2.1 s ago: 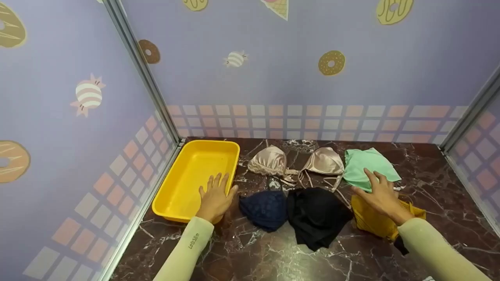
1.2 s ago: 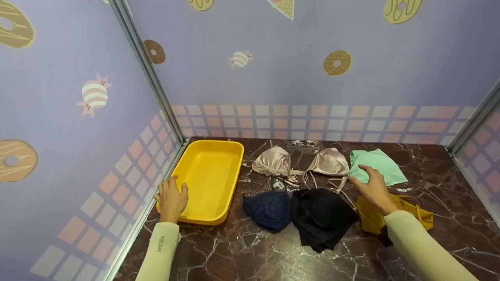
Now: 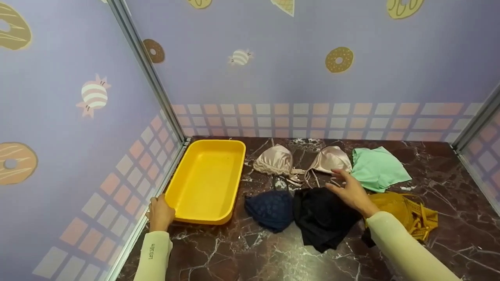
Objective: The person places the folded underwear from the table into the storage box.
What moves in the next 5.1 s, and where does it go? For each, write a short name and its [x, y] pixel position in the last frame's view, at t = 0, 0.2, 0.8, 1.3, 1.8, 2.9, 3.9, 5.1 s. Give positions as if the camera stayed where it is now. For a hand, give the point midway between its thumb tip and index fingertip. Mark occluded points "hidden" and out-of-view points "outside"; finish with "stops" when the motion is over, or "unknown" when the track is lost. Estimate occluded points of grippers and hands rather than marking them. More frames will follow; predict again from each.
navy blue lace bra: [270, 209] [270, 209] [270, 209] [270, 209] [267, 209] [263, 210] [259, 209] [248, 172]
left hand: [165, 197] [165, 197] [166, 193] [168, 188] [168, 186] [169, 184] [170, 184] [177, 185]
right hand: [325, 174] [317, 176] [294, 183] [282, 190] [279, 195] [278, 195] [267, 193] [255, 159]

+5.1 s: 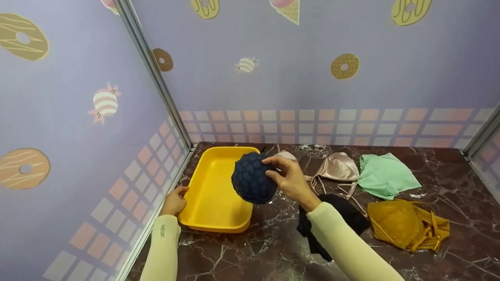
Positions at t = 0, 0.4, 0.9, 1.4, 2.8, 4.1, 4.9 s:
navy blue lace bra: [254, 178] [233, 188] [231, 203] [230, 207] stops
black bra: [336, 220] [336, 220] [336, 220] [336, 220] [336, 220] [328, 226] [326, 228]
right hand: [261, 165] [240, 178] [233, 191] [239, 200] [328, 187] [332, 203] [334, 207]

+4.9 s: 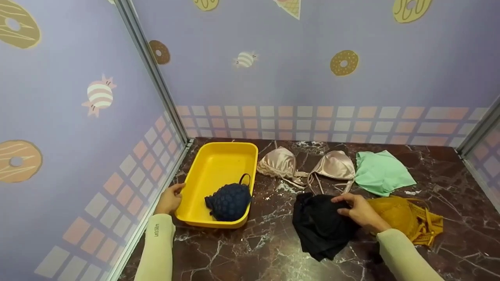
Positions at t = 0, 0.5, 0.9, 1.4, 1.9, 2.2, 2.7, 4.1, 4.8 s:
black bra: [324, 224] [324, 210] [322, 201] [317, 183] [299, 167] [287, 160] [262, 153] [223, 204] [224, 204]
right hand: [331, 203] [333, 189] [332, 181] [324, 168] [309, 155] [295, 149] [269, 144] [230, 201] [273, 185]

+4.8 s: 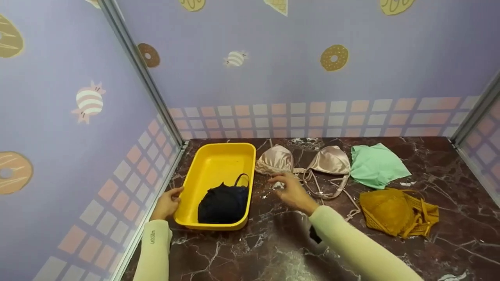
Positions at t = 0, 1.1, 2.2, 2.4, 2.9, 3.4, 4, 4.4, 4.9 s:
mustard yellow bra: [396, 212] [396, 212] [393, 212] [390, 211] [387, 211] [383, 209] [386, 203] [389, 191] [369, 174]
right hand: [269, 184] [366, 168] [397, 196] [393, 196] [386, 196] [385, 195] [390, 188] [393, 181] [377, 168]

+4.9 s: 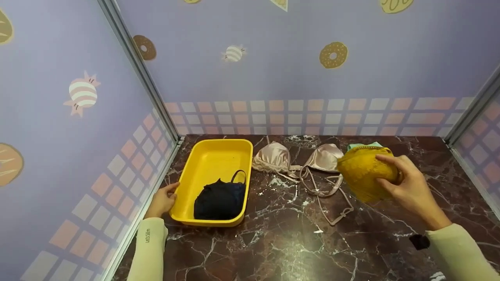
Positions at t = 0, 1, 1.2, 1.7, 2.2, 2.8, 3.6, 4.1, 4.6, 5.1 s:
mustard yellow bra: [368, 173] [324, 162] [310, 162] [264, 165] [234, 175] [221, 199] stops
right hand: [374, 166] [333, 159] [319, 159] [272, 160] [240, 166] [218, 190] [230, 187] [269, 170] [285, 178] [292, 184]

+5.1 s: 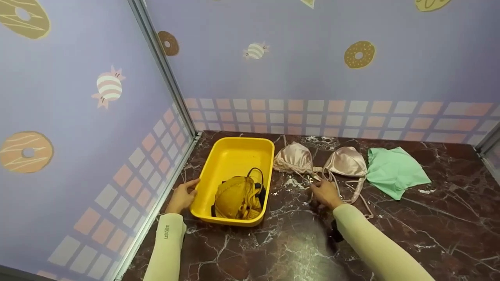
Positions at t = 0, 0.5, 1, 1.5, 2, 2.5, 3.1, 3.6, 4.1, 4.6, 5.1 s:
pink satin bra with lace trim: [294, 158] [302, 168] [302, 168] [302, 168] [300, 168] [295, 168] [291, 170] [293, 178] [293, 182] [296, 178] [302, 173]
right hand: [309, 186] [336, 199] [337, 182] [321, 168] [315, 166] [307, 167] [292, 173] [293, 183] [297, 185] [305, 176] [312, 171]

